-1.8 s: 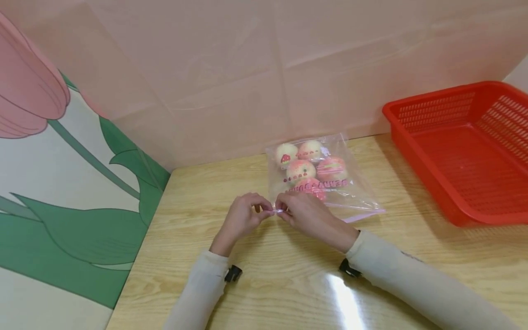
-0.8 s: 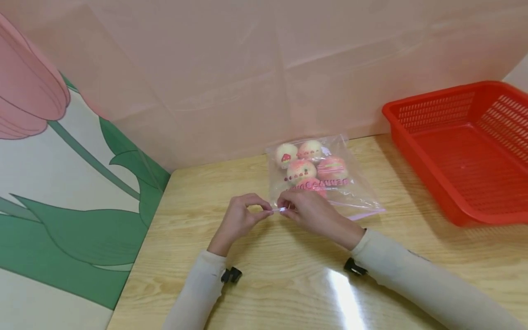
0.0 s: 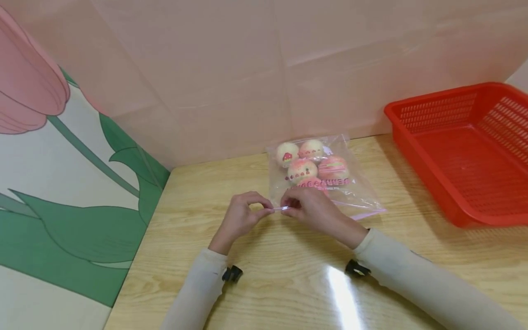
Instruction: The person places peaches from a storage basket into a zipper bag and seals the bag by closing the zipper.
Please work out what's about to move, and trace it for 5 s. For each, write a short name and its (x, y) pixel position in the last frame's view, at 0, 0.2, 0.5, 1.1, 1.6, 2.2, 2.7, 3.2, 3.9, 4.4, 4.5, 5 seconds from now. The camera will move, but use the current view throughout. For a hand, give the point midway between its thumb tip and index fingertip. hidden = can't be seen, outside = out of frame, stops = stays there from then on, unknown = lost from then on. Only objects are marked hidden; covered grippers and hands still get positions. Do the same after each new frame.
right hand: (292, 212) (294, 212) (296, 212) (300, 211) (303, 209) (309, 208) (307, 208) (309, 207) (313, 207) (317, 208) (318, 207) (328, 206)

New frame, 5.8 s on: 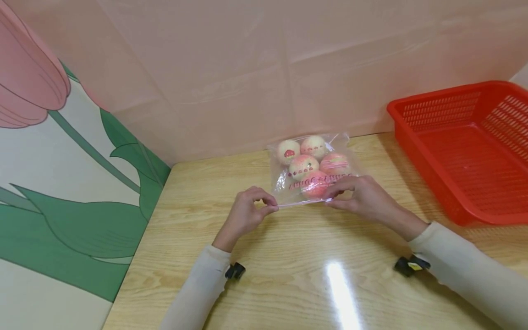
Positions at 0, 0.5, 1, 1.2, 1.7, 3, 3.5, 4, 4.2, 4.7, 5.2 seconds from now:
right hand: (336, 203) (342, 202) (347, 200) (349, 201) (355, 202) (361, 203) (365, 203) (370, 203) (372, 202) (376, 200) (378, 198)

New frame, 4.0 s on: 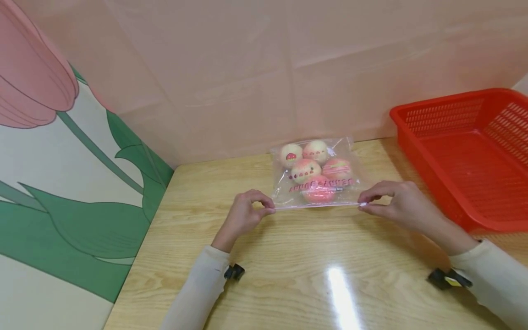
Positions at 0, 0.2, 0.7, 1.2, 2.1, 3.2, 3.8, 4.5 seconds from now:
right hand: (371, 207) (373, 206) (377, 205) (379, 203) (379, 201) (381, 199) (385, 196) unknown

